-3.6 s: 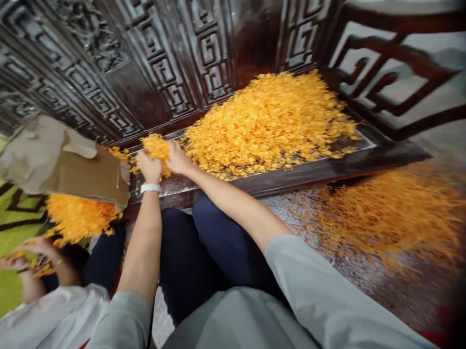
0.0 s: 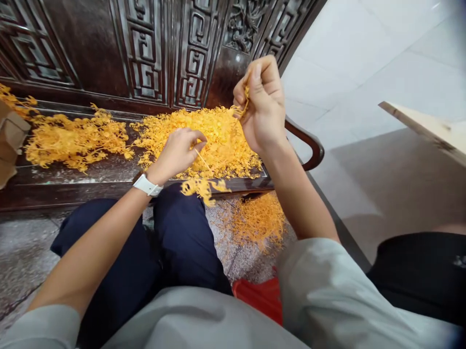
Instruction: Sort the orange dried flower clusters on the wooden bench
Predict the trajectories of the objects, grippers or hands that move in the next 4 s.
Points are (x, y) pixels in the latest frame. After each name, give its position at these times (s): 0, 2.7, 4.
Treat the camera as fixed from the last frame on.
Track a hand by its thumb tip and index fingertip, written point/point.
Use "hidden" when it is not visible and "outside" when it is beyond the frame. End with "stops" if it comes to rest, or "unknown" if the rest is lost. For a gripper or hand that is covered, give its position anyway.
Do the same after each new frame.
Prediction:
long branched orange flower sprig: (222, 141) (198, 145) (206, 144)
left hand: (203, 143)/(205, 143) (197, 145)/(195, 142) (190, 135)/(183, 142)
right hand: (257, 58)/(248, 88) (198, 108)/(202, 130) (223, 96)/(226, 102)

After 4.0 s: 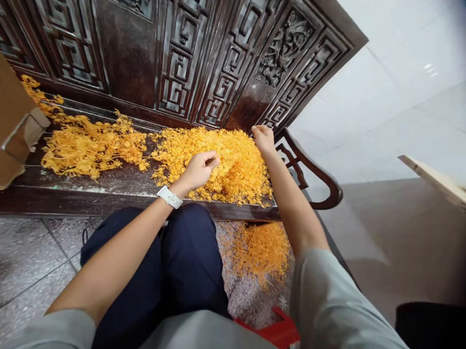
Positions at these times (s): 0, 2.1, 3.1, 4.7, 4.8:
long branched orange flower sprig: (227, 170) (217, 169) (222, 178) (204, 162) (205, 161)
left hand: (217, 162)/(209, 169) (216, 169)/(209, 177) (219, 171)/(208, 178) (206, 154)/(205, 160) (205, 157)/(205, 155)
right hand: (250, 125)/(252, 131) (219, 169)/(221, 166) unknown

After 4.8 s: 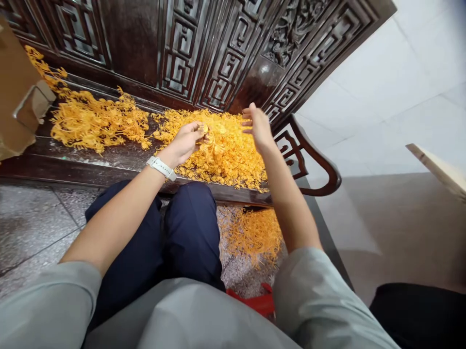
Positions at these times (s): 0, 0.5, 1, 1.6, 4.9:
long branched orange flower sprig: (204, 136) (171, 117) (171, 116) (171, 115) (166, 126)
left hand: (204, 132)/(204, 130) (183, 111)/(181, 122) unknown
right hand: (249, 101)/(242, 110) (207, 147)/(214, 159) (145, 267)/(172, 261) (183, 151)/(183, 141) (199, 185)/(196, 190)

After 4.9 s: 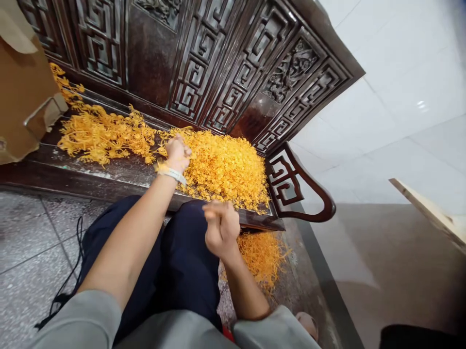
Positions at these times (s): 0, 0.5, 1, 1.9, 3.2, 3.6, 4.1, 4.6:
long branched orange flower sprig: (175, 143) (174, 148) (178, 143) (186, 131) (178, 123) (194, 128) (191, 128) (188, 127)
right hand: (208, 207)/(204, 213) (210, 168)/(222, 149) (200, 246)/(197, 260) (220, 177)/(212, 185) (233, 156)/(232, 151) (215, 154)/(212, 168) (265, 235)/(243, 234) (222, 164)/(206, 169)

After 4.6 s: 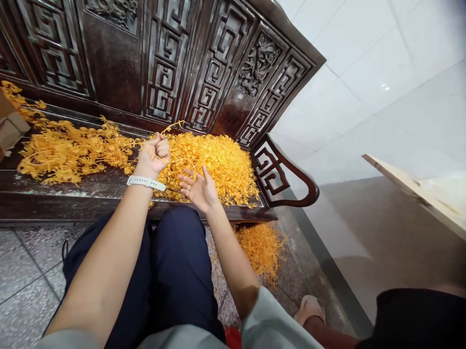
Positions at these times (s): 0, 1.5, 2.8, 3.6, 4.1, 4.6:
tangled bunch of orange flower sprigs: (74, 152) (74, 152) (74, 152) (79, 144) (100, 127) (99, 148)
long branched orange flower sprig: (162, 134) (176, 145) hidden hidden hidden hidden
left hand: (160, 135)/(158, 137) (172, 138)/(174, 142) (161, 185)/(147, 187) (138, 163)/(132, 158) (120, 122)/(118, 119) (137, 151)/(132, 150)
right hand: (202, 166)/(187, 173) (219, 187)/(216, 186) (250, 241)/(248, 244) (210, 245)/(208, 247) (192, 236)/(190, 241) (144, 158)/(148, 162)

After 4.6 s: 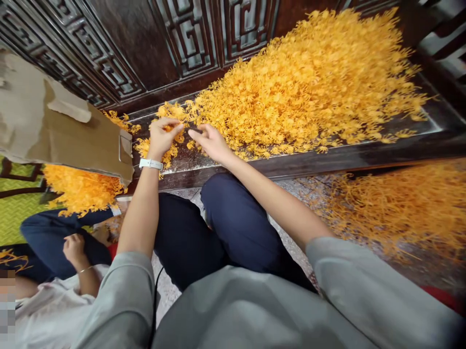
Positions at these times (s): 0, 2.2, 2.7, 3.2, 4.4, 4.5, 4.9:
tangled bunch of orange flower sprigs: (162, 136) hidden hidden (156, 155) stops
small branched orange flower sprig: hidden (449, 14) (376, 108) (320, 94) (285, 127) (278, 121) (286, 118)
right hand: (186, 130)/(195, 132) outside/(425, 22) outside (370, 66)/(315, 94) (313, 72)/(301, 109) (289, 77)/(299, 105) (346, 14)/(341, 51)

